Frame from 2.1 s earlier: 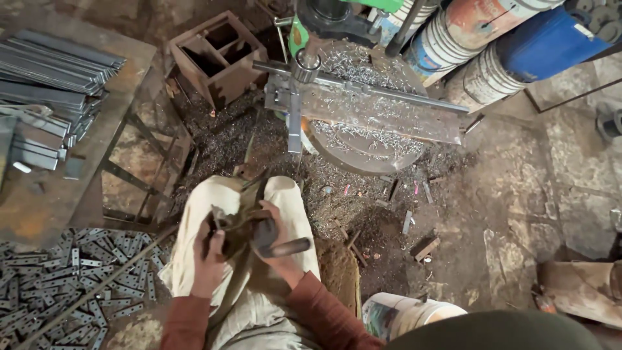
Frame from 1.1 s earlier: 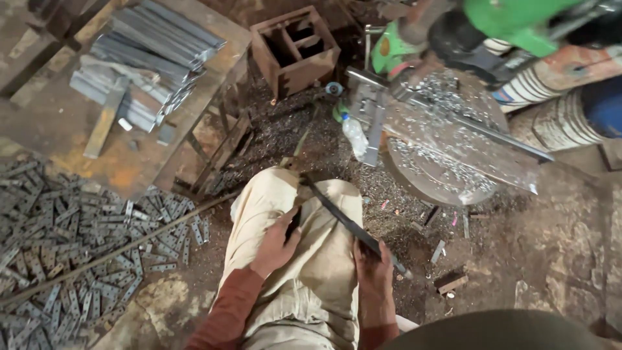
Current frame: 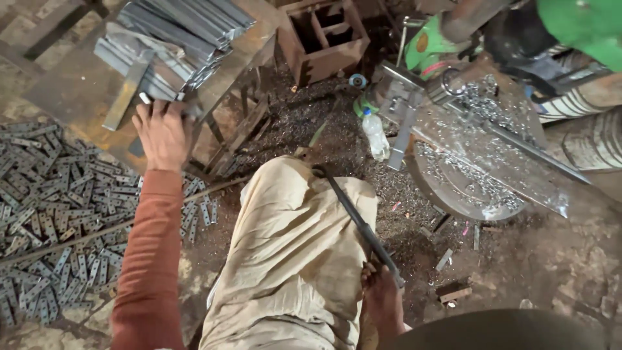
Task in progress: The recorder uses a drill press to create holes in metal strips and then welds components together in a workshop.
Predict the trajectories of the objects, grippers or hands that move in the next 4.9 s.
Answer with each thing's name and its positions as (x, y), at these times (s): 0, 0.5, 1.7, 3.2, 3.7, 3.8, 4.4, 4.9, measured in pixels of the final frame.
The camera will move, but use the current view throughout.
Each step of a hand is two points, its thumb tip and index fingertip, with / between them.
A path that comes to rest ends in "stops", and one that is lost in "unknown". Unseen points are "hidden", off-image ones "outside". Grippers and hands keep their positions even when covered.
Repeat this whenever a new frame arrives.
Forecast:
flat dark steel strip: (138, 147) (168, 111) stops
small square steel piece: (192, 112) (252, 159) (402, 193) (437, 124) (437, 127) (434, 128) stops
left hand: (192, 122)/(183, 110) (248, 143)/(256, 148) (401, 190)/(398, 178) (351, 191)/(353, 188) (340, 191)/(343, 188) (341, 190)/(343, 189) (340, 190)/(342, 190) (335, 189)/(337, 188)
right hand: (387, 267)/(376, 258) (358, 277)/(354, 277) (400, 210)/(419, 186) (429, 130)/(443, 116) (432, 129)/(443, 113) (429, 131)/(438, 113) (422, 132)/(428, 108) (427, 138)/(434, 115)

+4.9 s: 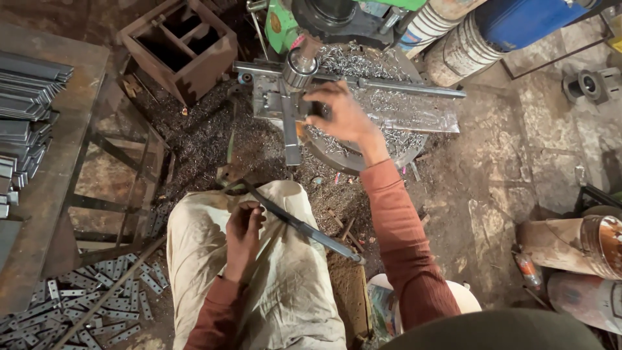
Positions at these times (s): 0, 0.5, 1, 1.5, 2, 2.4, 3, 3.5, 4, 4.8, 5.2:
left hand: (257, 210)/(259, 207) (257, 209)/(259, 207) (257, 210)/(258, 206) (259, 209)/(260, 206) (258, 209)/(259, 206) (287, 146)/(294, 145) (293, 139)/(307, 145) stops

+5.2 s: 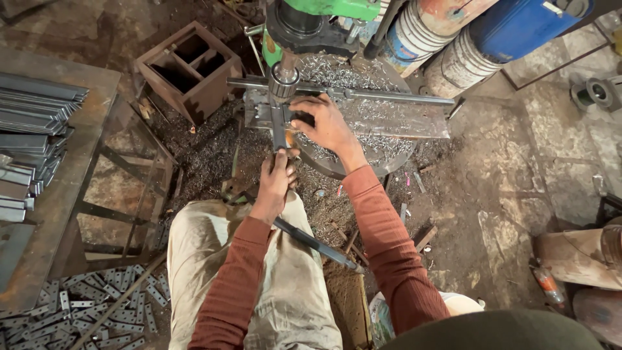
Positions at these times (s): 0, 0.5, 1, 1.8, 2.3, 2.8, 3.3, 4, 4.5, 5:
left hand: (283, 150)/(297, 155) (284, 152)/(298, 155) (280, 161)/(292, 164) (275, 180)/(290, 178) (272, 185)/(286, 186) (260, 204)/(270, 204) (256, 207)/(266, 208) (257, 211)/(260, 212) (259, 212)/(264, 210) (260, 212)/(267, 211)
right hand: (295, 126)/(292, 110) (295, 127)/(291, 105) (295, 127)/(292, 106) (293, 125)/(291, 106) (293, 125)/(290, 105) (294, 126)/(292, 103) (297, 130)/(298, 107) (329, 206)/(333, 196) (318, 210)/(323, 199) (309, 215)/(313, 202)

